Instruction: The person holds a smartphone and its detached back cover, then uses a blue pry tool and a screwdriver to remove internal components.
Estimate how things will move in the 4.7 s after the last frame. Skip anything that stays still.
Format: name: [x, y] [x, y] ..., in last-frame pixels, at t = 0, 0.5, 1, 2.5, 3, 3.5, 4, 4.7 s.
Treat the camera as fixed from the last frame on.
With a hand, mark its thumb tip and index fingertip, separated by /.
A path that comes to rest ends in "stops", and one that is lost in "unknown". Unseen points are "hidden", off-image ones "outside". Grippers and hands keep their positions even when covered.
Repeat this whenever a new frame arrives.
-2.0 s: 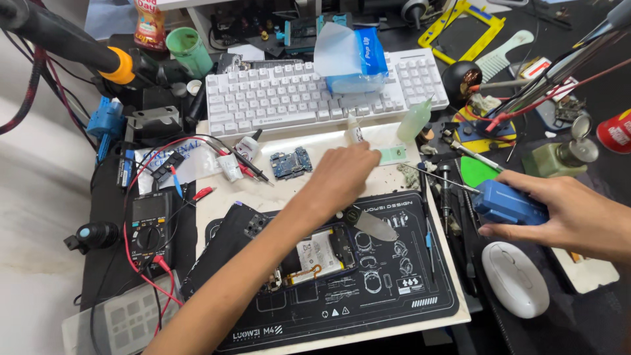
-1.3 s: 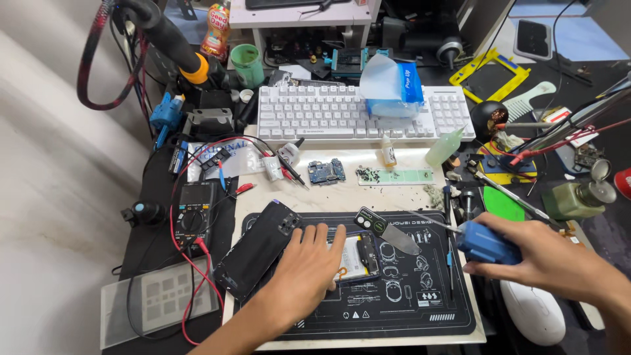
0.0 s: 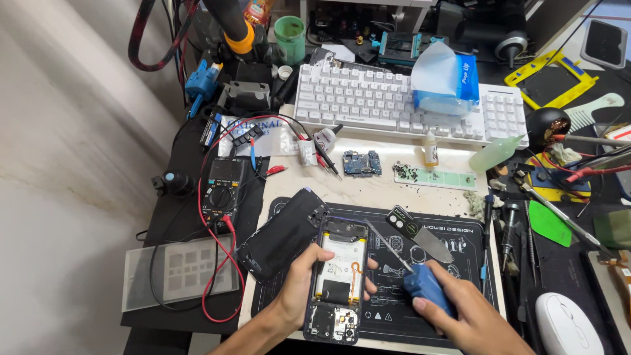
blue electric tool with thin metal shaft: [428, 288] [414, 286] [412, 285] [414, 285] [414, 286] [414, 285] [413, 287] [411, 294]
left hand: [327, 251]/[365, 255] [339, 250]/[359, 212] [341, 250]/[366, 221] [344, 254]/[372, 226] [344, 252]/[370, 226] [344, 253]/[372, 227] [331, 222]/[375, 228] [334, 225]/[373, 226]
right hand: [417, 302]/[426, 263] [396, 298]/[413, 269] [394, 297]/[409, 266] [394, 299]/[408, 276] [396, 300]/[409, 269] [394, 297]/[408, 273] [397, 304]/[408, 272] [396, 312]/[404, 270]

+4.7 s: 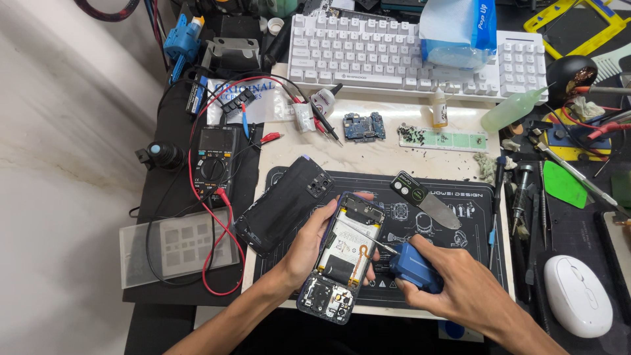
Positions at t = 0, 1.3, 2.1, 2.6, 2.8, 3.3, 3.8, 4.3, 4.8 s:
opened smartphone with exposed battery: [342, 257] [342, 258] [342, 253] [349, 243] [350, 244] [353, 242] [366, 267] [359, 259] [357, 249]
blue electric tool with thin metal shaft: [415, 267] [423, 255] [428, 247] [430, 246] [430, 246] [423, 257] [392, 312] [414, 286] [424, 268]
left hand: [333, 198]/[375, 198] [332, 199]/[376, 198] [330, 209]/[368, 193] [337, 217]/[361, 190] [343, 223]/[361, 190] [356, 228]/[360, 190] [363, 261]/[381, 221] [357, 243]/[365, 205] [360, 238]/[365, 197]
right hand: [399, 286]/[407, 243] [402, 271]/[411, 245] [408, 262]/[419, 231] [413, 260]/[417, 227] [410, 260]/[418, 228] [407, 276]/[412, 241] [397, 341]/[378, 294] [404, 311]/[399, 266] [405, 282]/[424, 246]

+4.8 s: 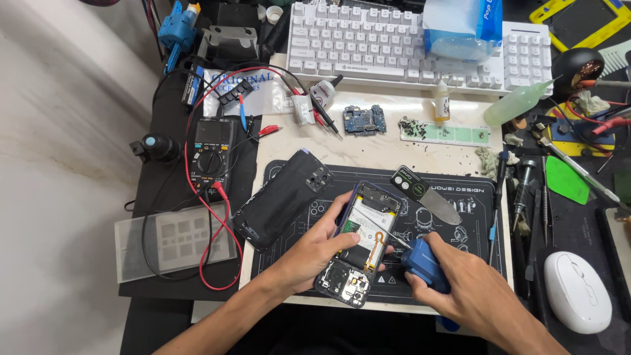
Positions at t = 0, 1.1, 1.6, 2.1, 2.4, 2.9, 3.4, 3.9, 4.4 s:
opened smartphone with exposed battery: [358, 245] [358, 244] [358, 245] [359, 246] [358, 245] [357, 240] [355, 233] [360, 221] [369, 193]
blue electric tool with thin metal shaft: [425, 264] [425, 271] [425, 267] [426, 268] [424, 271] [425, 271] [416, 271] [418, 265] [425, 246]
left hand: [361, 234]/[366, 192] [360, 236]/[364, 192] [362, 236]/[369, 192] [363, 237]/[369, 192] [360, 236]/[365, 191] [353, 229]/[365, 187] [316, 183]/[365, 181] [334, 175]/[371, 170] [349, 153]/[376, 138]
right hand: [405, 279]/[425, 242] [413, 289]/[423, 244] [410, 283]/[423, 236] [411, 284]/[423, 239] [412, 290]/[422, 242] [407, 288]/[419, 255] [398, 287]/[414, 244] [407, 282]/[416, 243] [410, 264]/[423, 232]

